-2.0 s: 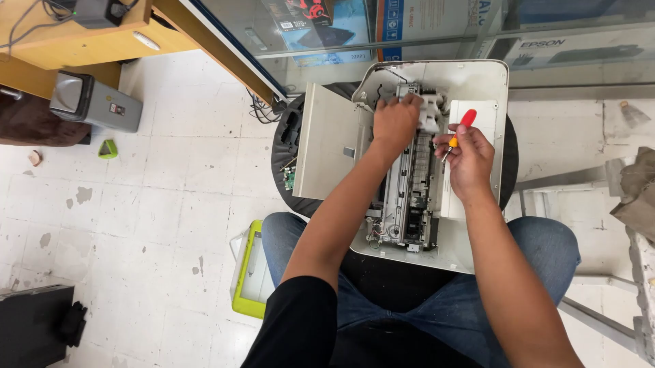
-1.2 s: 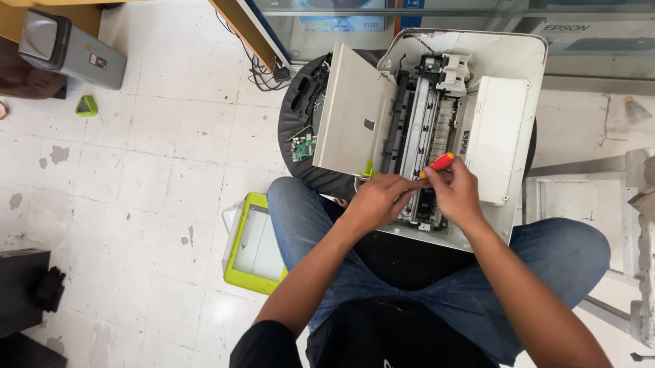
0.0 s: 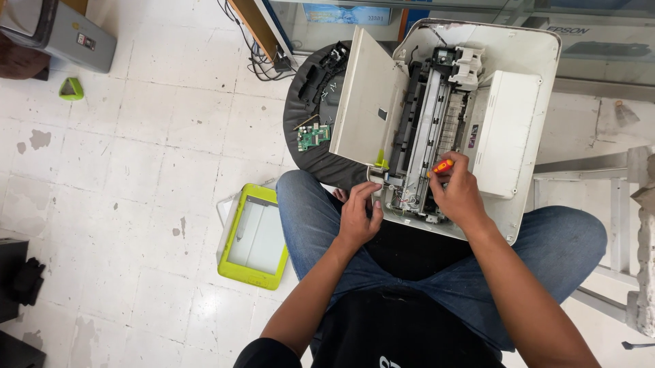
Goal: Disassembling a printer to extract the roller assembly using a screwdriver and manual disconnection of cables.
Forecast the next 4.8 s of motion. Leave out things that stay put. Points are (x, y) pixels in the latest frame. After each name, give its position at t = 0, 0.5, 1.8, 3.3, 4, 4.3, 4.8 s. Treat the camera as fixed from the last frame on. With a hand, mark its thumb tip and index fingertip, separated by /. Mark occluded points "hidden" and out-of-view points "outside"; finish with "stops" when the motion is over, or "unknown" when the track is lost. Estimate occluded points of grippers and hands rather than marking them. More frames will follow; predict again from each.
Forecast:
red and yellow screwdriver: (440, 169) (440, 168) (426, 173) (432, 172) (437, 175) (437, 172) (438, 170)
left hand: (376, 200)/(378, 186) (376, 200)/(379, 187) (378, 200)/(380, 187) (428, 182)/(436, 161) (430, 184)/(432, 161) (436, 186)/(438, 156) (439, 187)/(439, 154)
right hand: (433, 175)/(444, 157) (433, 174)/(446, 158) (420, 178)/(420, 163) (430, 172)/(432, 167) (431, 174)/(433, 166) (431, 172)/(438, 162) (433, 172)/(439, 157)

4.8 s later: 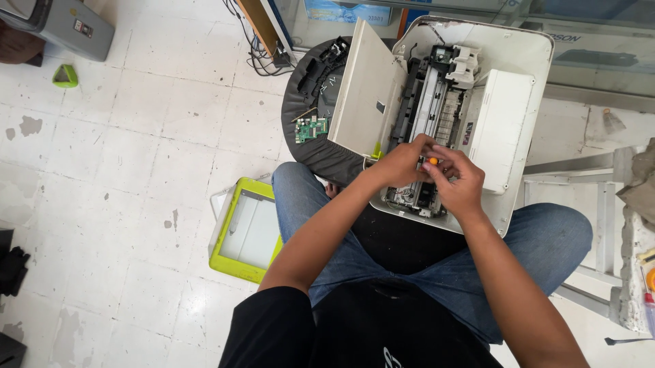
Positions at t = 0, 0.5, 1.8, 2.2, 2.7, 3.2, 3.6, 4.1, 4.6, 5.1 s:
red and yellow screwdriver: (432, 160) (430, 157) (360, 177) (366, 204) (370, 201) (354, 191) (359, 197) (352, 191) (369, 184) (412, 173)
left hand: (432, 179)/(434, 147) (429, 172)/(427, 150) (375, 184)/(362, 167) (374, 199)/(377, 179) (386, 189)/(390, 198) (360, 172)/(362, 183) (373, 184)/(377, 191) (356, 171)/(364, 178) (309, 155)/(322, 152) (335, 147)/(330, 146)
right hand: (427, 163)/(434, 148) (430, 160)/(434, 152) (409, 178)/(417, 175) (401, 177)/(402, 173) (387, 196)/(388, 189) (375, 207)/(383, 197) (371, 214)/(377, 199) (361, 205)/(359, 196) (374, 198)/(374, 189) (402, 193)/(409, 185)

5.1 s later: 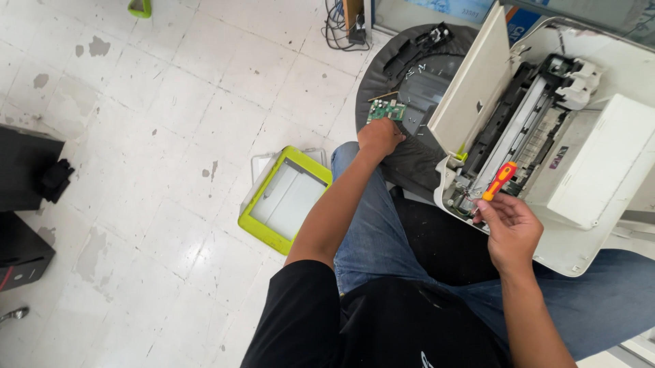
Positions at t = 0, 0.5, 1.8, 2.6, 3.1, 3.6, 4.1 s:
red and yellow screwdriver: (496, 184) (501, 185) (625, 84) outside (590, 68) (583, 68) (579, 67)
white printer cartridge carriage: (580, 84) (580, 84) (580, 84) (547, 150) (526, 192) (526, 185) (524, 186)
left hand: (403, 138)/(398, 135) (409, 133)/(409, 128) (511, 195)/(519, 182) (558, 157)/(570, 141) (522, 201)/(528, 185) (524, 185)/(530, 181) (524, 183)/(530, 179)
right hand: (480, 202)/(489, 196) (483, 205)/(495, 194) (589, 96)/outside (621, 71)/outside (571, 82)/(609, 52) (564, 83)/(598, 52) (581, 60)/(588, 49)

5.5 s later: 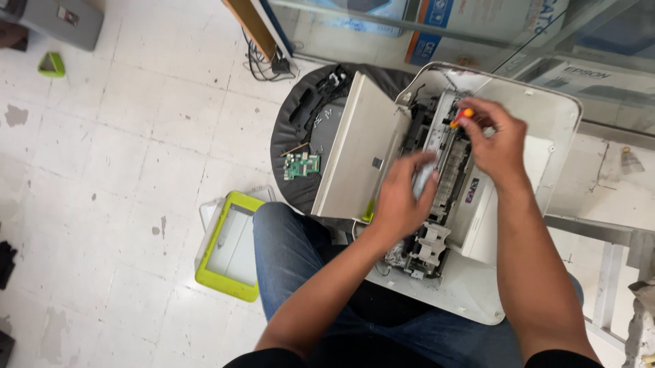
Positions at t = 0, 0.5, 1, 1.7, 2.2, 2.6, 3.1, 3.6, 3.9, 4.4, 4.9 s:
red and yellow screwdriver: (462, 118) (469, 118) (469, 118) (472, 118) (473, 117) (473, 121) (491, 106) (494, 108) (510, 99) (509, 100) (489, 98)
left hand: (436, 173)/(435, 155) (457, 130)/(465, 95) (463, 131)/(462, 109) (460, 131)/(458, 107) (450, 138)/(457, 110) (441, 138)/(449, 116) (452, 123)/(456, 102) (300, 196)/(296, 200) (303, 177)/(300, 172) (335, 179)/(335, 176) (301, 173)/(299, 168)
right hand: (457, 117)/(464, 99) (464, 120)/(469, 106) (472, 118)/(464, 106) (465, 119)/(467, 104) (471, 120)/(484, 92) (468, 121)/(468, 111) (498, 96)/(512, 84) (508, 89)/(506, 90) (526, 82)/(523, 79) (526, 85)/(520, 81) (493, 93)/(503, 86)

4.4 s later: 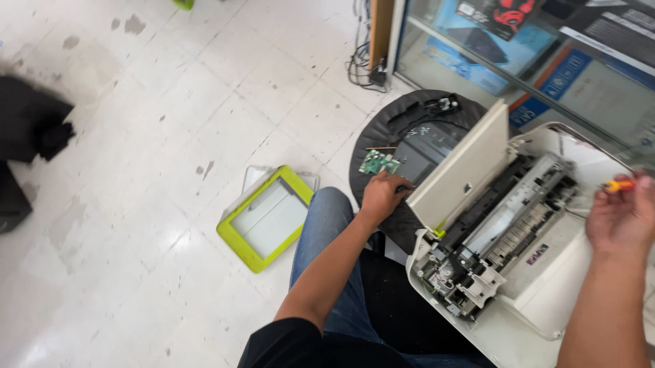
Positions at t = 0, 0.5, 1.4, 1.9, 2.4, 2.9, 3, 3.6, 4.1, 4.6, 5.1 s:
red and yellow screwdriver: (618, 186) (603, 175) (591, 163) (593, 162) (590, 163) (585, 161) (587, 160) (588, 162) (589, 163) (603, 161) (598, 160)
left hand: (410, 190)/(410, 187) (392, 168)/(391, 164) (472, 286)/(471, 278) (472, 287)/(471, 283) (471, 287)/(469, 284) (471, 288)/(469, 285) (472, 288)/(469, 286) (472, 287)/(471, 283) (556, 174)/(554, 157) (574, 171)/(589, 154) (570, 170)/(582, 157)
right hand: (645, 178)/(637, 173) (609, 172)/(624, 170) (590, 153)/(615, 160) (583, 154)/(610, 158) (582, 154)/(608, 157) (571, 151)/(601, 164) (581, 151)/(603, 153) (580, 154)/(593, 152) (605, 159)/(609, 154) (605, 160)/(609, 150) (591, 164)/(609, 142)

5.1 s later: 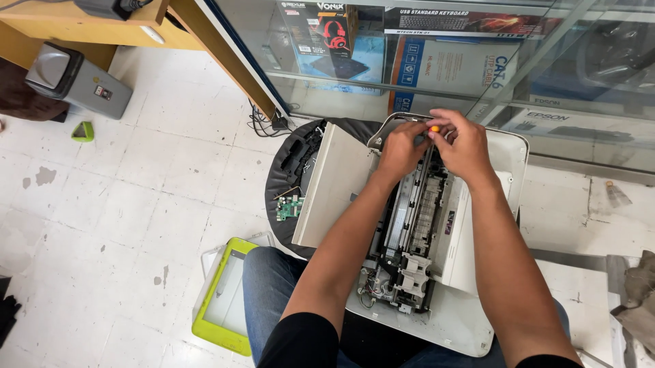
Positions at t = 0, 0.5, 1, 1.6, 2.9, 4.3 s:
left hand: (431, 141)/(433, 127) (438, 140)/(438, 127) (434, 141)/(431, 128) (432, 140)/(431, 129) (427, 138)/(425, 133) (434, 150)/(418, 138)
right hand: (432, 134)/(431, 113) (438, 131)/(436, 116) (434, 128)/(437, 112) (430, 132)/(425, 120) (428, 131)/(430, 115) (444, 128)/(447, 112)

